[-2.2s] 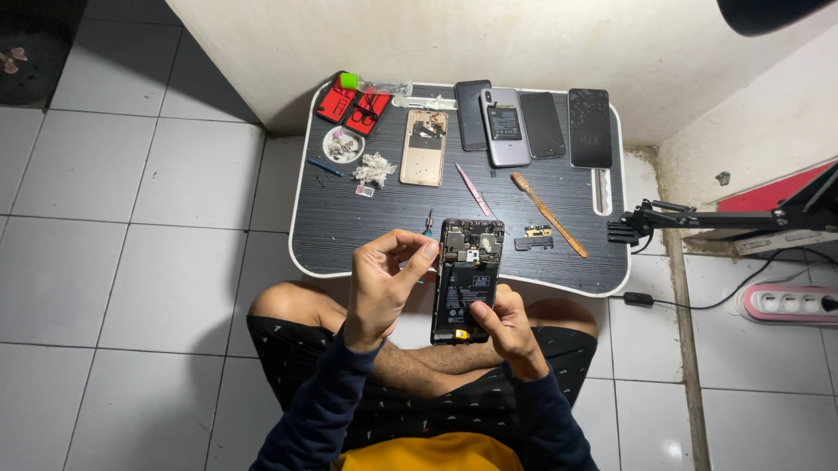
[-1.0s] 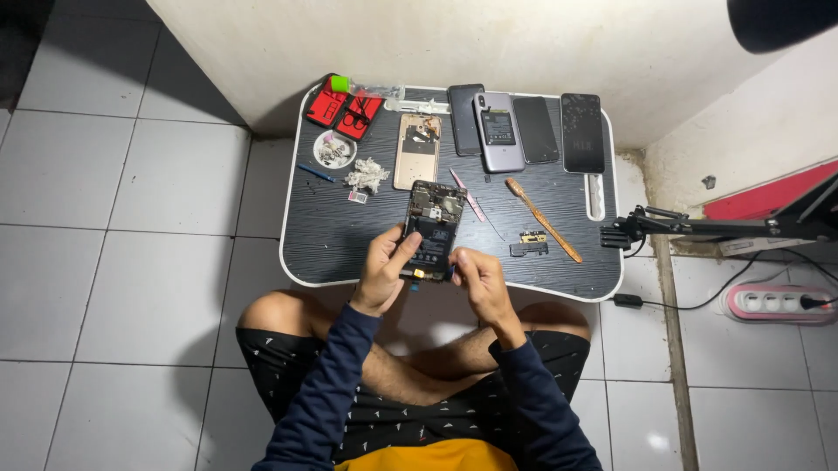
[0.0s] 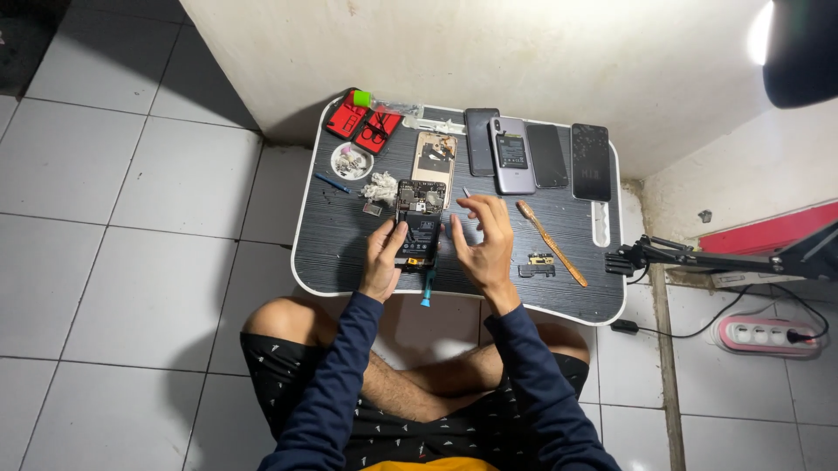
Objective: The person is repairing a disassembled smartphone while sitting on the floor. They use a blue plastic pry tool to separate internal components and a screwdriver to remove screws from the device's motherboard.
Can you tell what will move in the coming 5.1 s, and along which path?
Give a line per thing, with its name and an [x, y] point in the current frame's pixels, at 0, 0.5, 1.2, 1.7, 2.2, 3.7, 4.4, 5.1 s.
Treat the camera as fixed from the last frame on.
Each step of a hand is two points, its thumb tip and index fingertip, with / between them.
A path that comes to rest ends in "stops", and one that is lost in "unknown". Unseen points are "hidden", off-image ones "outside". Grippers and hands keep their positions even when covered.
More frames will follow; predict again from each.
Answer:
left hand: [404, 222]/[415, 218] [407, 226]/[418, 218] [411, 226]/[424, 217] [413, 226]/[425, 224] [413, 227]/[424, 224] [413, 225]/[426, 221] [416, 212]/[434, 212] [419, 215]/[437, 216]
right hand: [456, 215]/[457, 205] [424, 212]/[429, 191] [426, 219]/[432, 191] [419, 217]/[417, 187] [418, 226]/[419, 187] [414, 194]/[425, 191] [426, 145]/[421, 170] [426, 144]/[423, 178]

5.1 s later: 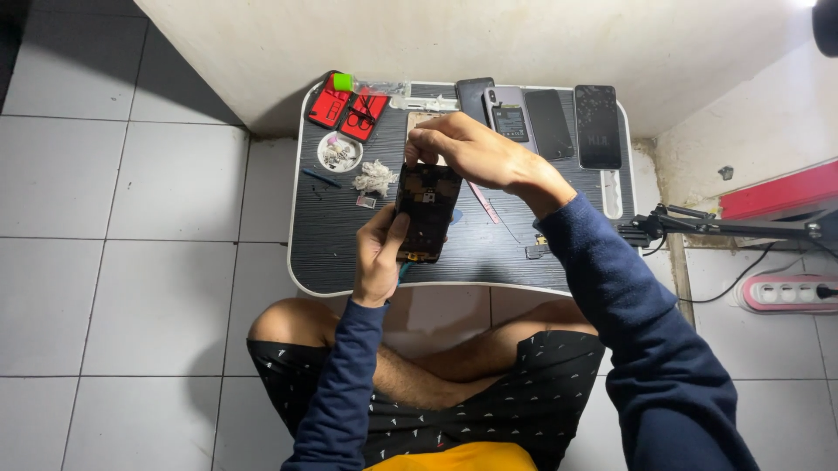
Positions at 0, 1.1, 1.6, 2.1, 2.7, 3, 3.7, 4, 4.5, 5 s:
opened black smartphone with exposed battery: [426, 212] [418, 217] [416, 217] [421, 220] [427, 220] [427, 220] [428, 220] [429, 223] [432, 225] [440, 229]
left hand: [412, 213]/[431, 211] [404, 216]/[427, 216] [408, 217]/[433, 217] [401, 220]/[420, 214] [410, 223]/[427, 216] [412, 223]/[430, 221] [414, 225]/[429, 222] [414, 227]/[429, 222] [418, 227]/[433, 221] [425, 228]/[438, 222]
right hand: [412, 133]/[412, 170] [450, 190]/[440, 162] [442, 186]/[441, 156] [443, 201]/[441, 164] [435, 208]/[437, 166] [431, 207]/[432, 166] [429, 205]/[423, 170] [426, 207]/[421, 177] [430, 214]/[432, 184] [442, 195]/[445, 190]

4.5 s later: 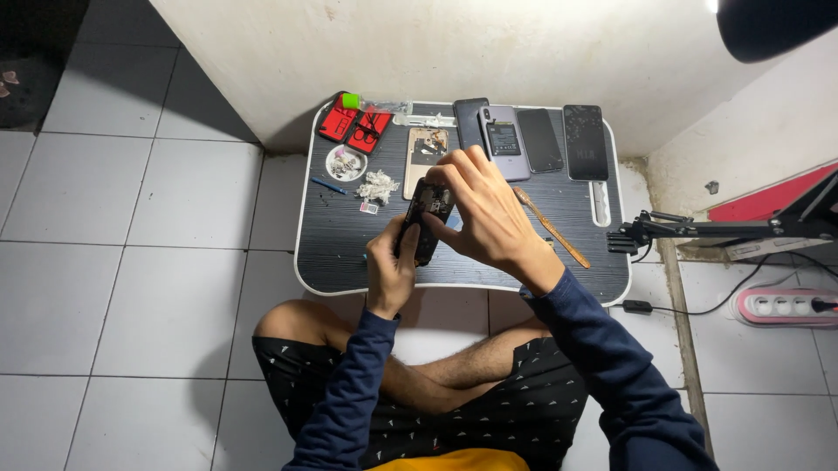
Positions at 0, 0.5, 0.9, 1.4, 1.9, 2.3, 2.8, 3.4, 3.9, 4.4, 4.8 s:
opened black smartphone with exposed battery: [427, 222] [434, 227] [418, 212] [417, 212] [423, 213] [448, 211] [473, 239] [481, 243] [481, 239] [474, 244] [468, 247]
left hand: [414, 225]/[428, 221] [421, 228]/[433, 223] [410, 220]/[419, 204] [411, 221]/[418, 202] [406, 213]/[418, 200] [430, 199]/[422, 174] [465, 215]/[470, 206] [476, 228]/[477, 221] [494, 242]/[477, 212] [490, 246]/[465, 220] [486, 243]/[456, 222]
right hand: [424, 212]/[426, 184] [435, 194]/[438, 190] [422, 216]/[434, 180] [421, 208]/[432, 185] [442, 216]/[454, 187] [450, 220]/[447, 197] [470, 249]/[462, 222] [500, 256]/[465, 230] [497, 250]/[461, 221] [491, 250]/[455, 226] [485, 249]/[451, 226]

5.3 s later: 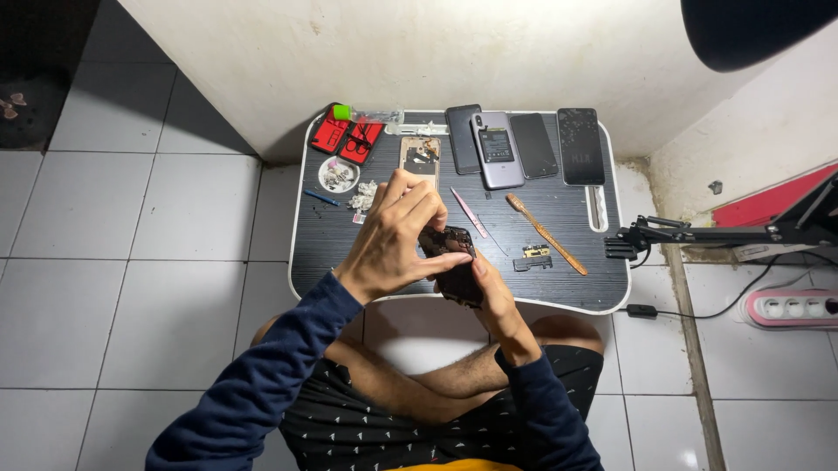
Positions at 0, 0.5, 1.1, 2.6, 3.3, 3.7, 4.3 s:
opened black smartphone with exposed battery: [454, 266] [458, 278] [455, 271] [406, 232] [333, 240] [320, 234] [414, 242]
teal-handled screwdriver: [391, 240] [391, 240] [391, 240] [391, 240] [391, 240] [365, 244] [472, 223]
left hand: [467, 251]/[435, 230] [468, 252]/[441, 233] [436, 228]/[411, 208] [382, 230]/[402, 201] [293, 246]/[332, 219] [279, 244]/[317, 216] [388, 222]/[432, 221]
right hand: [478, 267]/[443, 246] [487, 263]/[437, 263] [487, 247]/[432, 264] [578, 255]/[582, 247] [436, 254]/[431, 243] [393, 240]/[388, 237] [471, 225]/[481, 221]

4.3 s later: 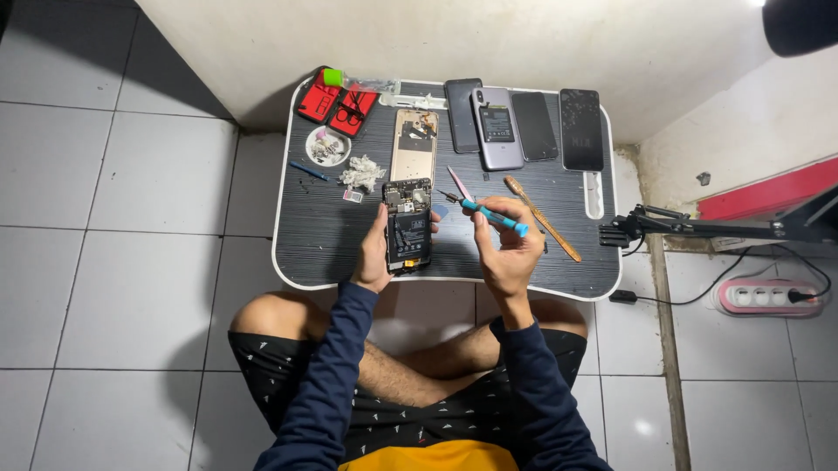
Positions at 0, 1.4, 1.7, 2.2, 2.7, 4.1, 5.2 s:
teal-handled screwdriver: [484, 213] [468, 210] [468, 210] [466, 207] [465, 202] [452, 194] [442, 189]
right hand: [474, 212]/[485, 208] [461, 209]/[470, 207] [460, 209]/[469, 207] [456, 204]/[465, 202] [454, 195]/[463, 201] [436, 200]/[443, 179] [435, 195]/[436, 186]

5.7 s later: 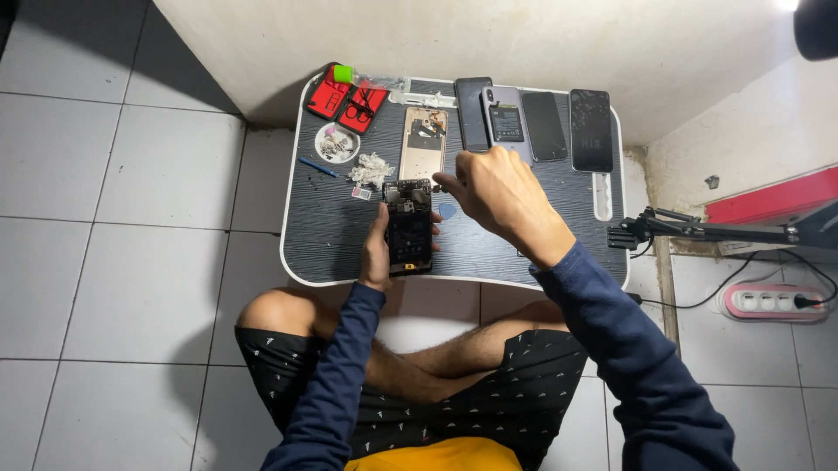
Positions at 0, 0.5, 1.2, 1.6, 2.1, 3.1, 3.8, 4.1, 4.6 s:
teal-handled screwdriver: [443, 188] [455, 190] [456, 190] [459, 192] [456, 197] [463, 200] [466, 203] [474, 209] [478, 212]
right hand: [444, 182]/[467, 185] [447, 199]/[445, 188] [448, 197]/[452, 184] [448, 202]/[454, 182] [462, 209]/[454, 191] [450, 203]/[462, 192] [463, 210]/[461, 199] [463, 212]/[471, 208] [471, 215]/[476, 211]

